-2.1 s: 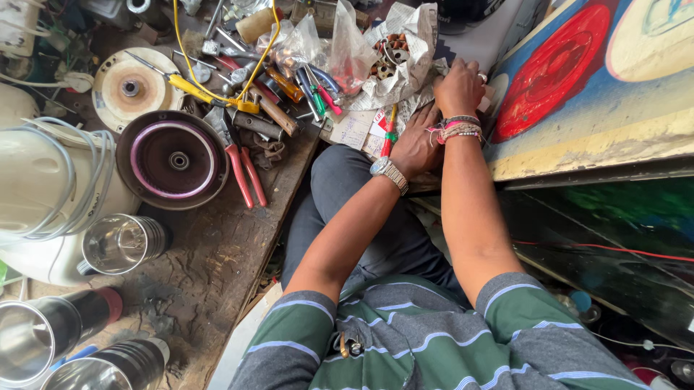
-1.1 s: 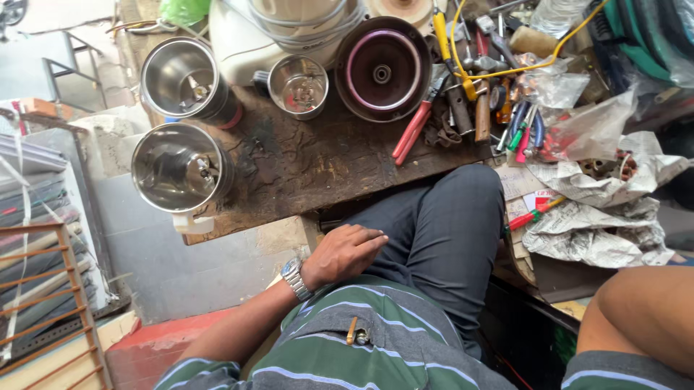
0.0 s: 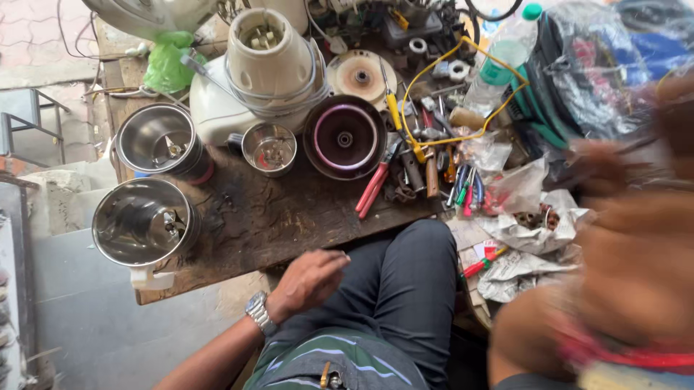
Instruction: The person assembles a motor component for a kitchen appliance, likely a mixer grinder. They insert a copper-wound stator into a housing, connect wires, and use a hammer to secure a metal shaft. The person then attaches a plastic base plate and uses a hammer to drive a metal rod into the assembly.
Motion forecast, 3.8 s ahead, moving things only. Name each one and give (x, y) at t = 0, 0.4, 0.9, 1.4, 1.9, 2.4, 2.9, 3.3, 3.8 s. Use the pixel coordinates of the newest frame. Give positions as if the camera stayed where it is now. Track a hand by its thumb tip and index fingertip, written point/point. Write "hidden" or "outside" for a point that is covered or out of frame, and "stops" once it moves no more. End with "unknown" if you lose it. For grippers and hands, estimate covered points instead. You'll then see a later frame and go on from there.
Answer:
copper-wound stator: (537, 219) (537, 219) (537, 219) (540, 208) (599, 203) (445, 203) (332, 206) (314, 202) (319, 200)
round motor housing with purple ring: (344, 138) (345, 135) (346, 160) (346, 159) (341, 158) (337, 150) (353, 129) stops
left hand: (339, 274)/(345, 257) (334, 158)/(307, 156) (331, 183)/(306, 175) (334, 187)/(312, 173) (326, 211)/(294, 188) (324, 167)/(315, 153) (301, 179)/(295, 173) (291, 201)/(297, 200) (298, 196)/(293, 189)
right hand: (499, 166)/(515, 147) (342, 208)/(338, 197) (579, 193)/(591, 178) (543, 210)/(546, 196) (608, 210)/(606, 201) (469, 211)/(462, 199) (333, 210)/(326, 201) (315, 207)/(309, 195) (391, 208)/(387, 205)

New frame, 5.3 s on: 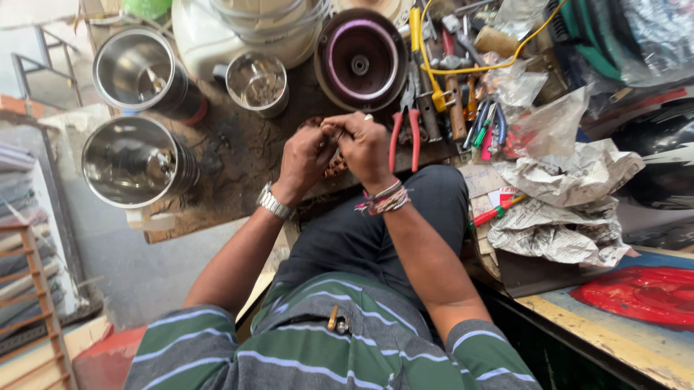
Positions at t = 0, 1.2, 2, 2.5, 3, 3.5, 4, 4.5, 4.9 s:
small steel mixer jar: (257, 83) (257, 83) (257, 83) (210, 91) (103, 59) (102, 65) (98, 60) stops
small white round cap: hidden hidden hidden (266, 106) (266, 106) (266, 106) (266, 106) (232, 109) (235, 106)
left hand: (336, 140)/(330, 134) (336, 115)/(322, 124) (275, 129)/(237, 88) (235, 126)/(214, 133) (144, 86)/(118, 90) (143, 106)/(93, 83) (236, 112)/(237, 113) (273, 123)/(268, 110) (335, 85)/(327, 62)
right hand: (328, 128)/(330, 121) (323, 145)/(327, 133) (320, 143)/(325, 132) (319, 146)/(324, 134) (321, 147)/(328, 135) (320, 148)/(325, 137) (319, 150)/(325, 137) (324, 147)/(329, 135) (325, 153)/(329, 136)

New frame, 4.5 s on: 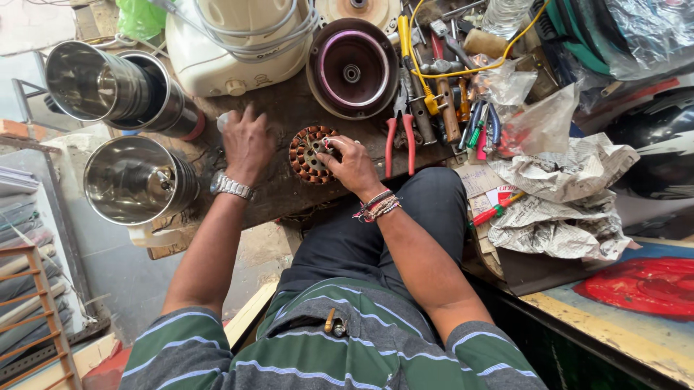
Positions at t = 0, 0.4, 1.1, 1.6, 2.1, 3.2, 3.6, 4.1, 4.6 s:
copper-wound stator: (316, 154) (316, 155) (322, 151) (319, 149) (317, 146) (326, 143) stops
round motor housing with purple ring: (352, 68) (350, 68) (363, 56) (469, 73) (479, 100) (488, 100) stops
left hand: (267, 134)/(262, 122) (327, 95)/(318, 73) (333, 69)/(337, 57) (446, 73)/(449, 71) (460, 104)/(459, 91) (375, 59)/(392, 37) (388, 49)/(384, 36) (380, 45)/(381, 43) (361, 63)/(368, 54)
right hand: (318, 156)/(323, 144) (320, 162)/(323, 145) (317, 158)/(322, 144) (324, 157)/(328, 144) (322, 164)/(321, 147) (355, 132)/(354, 118) stops

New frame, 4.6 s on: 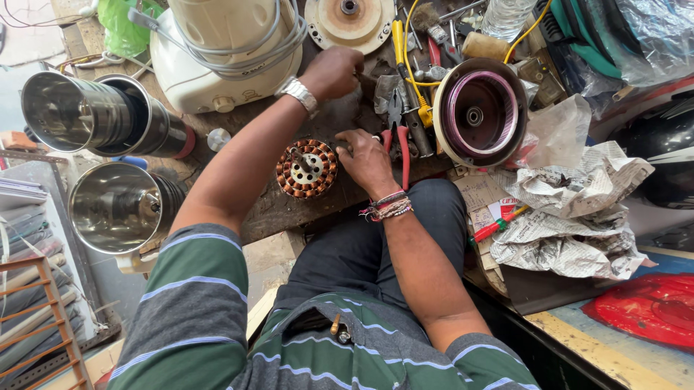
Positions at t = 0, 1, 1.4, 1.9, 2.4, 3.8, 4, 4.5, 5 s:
cream and purple round motor cover: (348, 18) (348, 18) (348, 18) (348, 18) (348, 18) (348, 18) (348, 18) (365, 10) (363, 10)
yellow soldering iron: (398, 42) (398, 42) (398, 42) (407, 39) (403, 50) (404, 30) stops
left hand: (351, 78)/(358, 68) (276, 117)/(271, 107) (275, 124)/(266, 115) (415, 54)/(419, 51) (409, 36)/(414, 34) (447, 3)/(440, 19) (467, 8)/(456, 17) (359, 28)/outside (369, 19)/outside
right hand: (340, 150)/(340, 137) (347, 144)/(350, 133) (361, 137)/(367, 118) (363, 144)/(368, 129) stops

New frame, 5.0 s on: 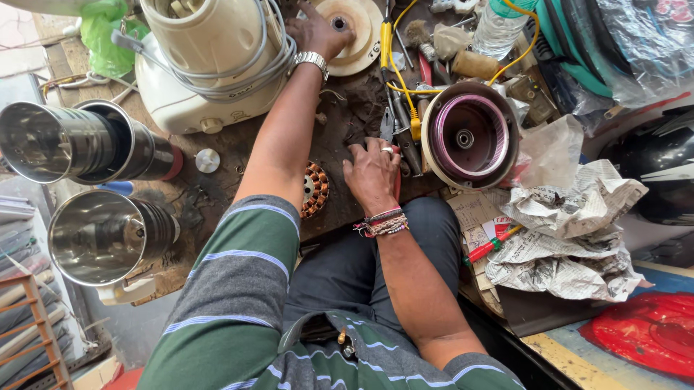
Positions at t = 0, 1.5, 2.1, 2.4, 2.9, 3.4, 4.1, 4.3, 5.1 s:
copper-wound stator: (312, 190) (312, 190) (312, 190) (312, 190) (312, 190) (312, 190) (312, 190) (305, 185) (354, 145)
cream and purple round motor cover: (342, 30) hidden (184, 44) (176, 49) (176, 49) hidden hidden hidden hidden
small white capacitor with wires: (323, 106) (323, 106) (323, 106) (323, 106) (323, 106) (348, 62) (354, 61) stops
left hand: (351, 37)/(296, 2) (175, 40)/(188, 31) (183, 86)/(127, 34) (219, 149)/(202, 130) (253, 204)/(225, 189) (256, 202)/(233, 187) (290, 222)/(260, 199) (265, 204)/(236, 191) (256, 208)/(247, 200)
right hand: (346, 164)/(352, 150) (342, 170)/(348, 154) (345, 173)/(350, 158) (345, 161)/(346, 152) (318, 129)/(329, 112) (356, 74)/(366, 68) (272, 131)/(263, 132) (304, 161)/(285, 151) (362, 143)/(352, 131)

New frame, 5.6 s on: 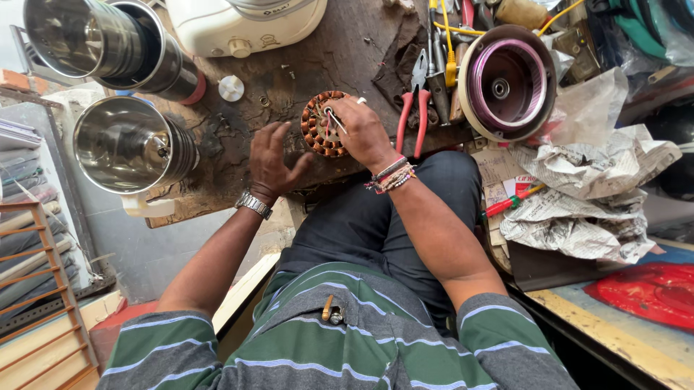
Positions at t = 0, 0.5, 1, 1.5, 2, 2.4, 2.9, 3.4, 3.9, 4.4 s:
round motor housing with purple ring: (505, 83) (505, 83) (505, 83) (505, 83) (505, 83) (505, 83) (505, 83) (504, 83) (508, 79) outside
dark brown rag: (396, 65) (401, 44) (403, 30) (397, 60) stops
left hand: (311, 153)/(285, 123) (317, 160)/(293, 123) (315, 160)/(293, 122) (312, 161)/(289, 122) (295, 138)/(290, 135) (291, 141)/(287, 131) (293, 139)/(290, 130) (292, 138)/(289, 128) (293, 143)/(289, 131) (292, 137)/(266, 108)
right hand: (333, 119)/(327, 103) (387, 79)/(394, 52) (370, 48)/(364, 36) (328, 61)/(325, 57) (374, 129)/(375, 121) (356, 129)/(357, 114) (375, 123)/(379, 106) (499, 114)/(474, 102) (487, 111)/(477, 95) outside

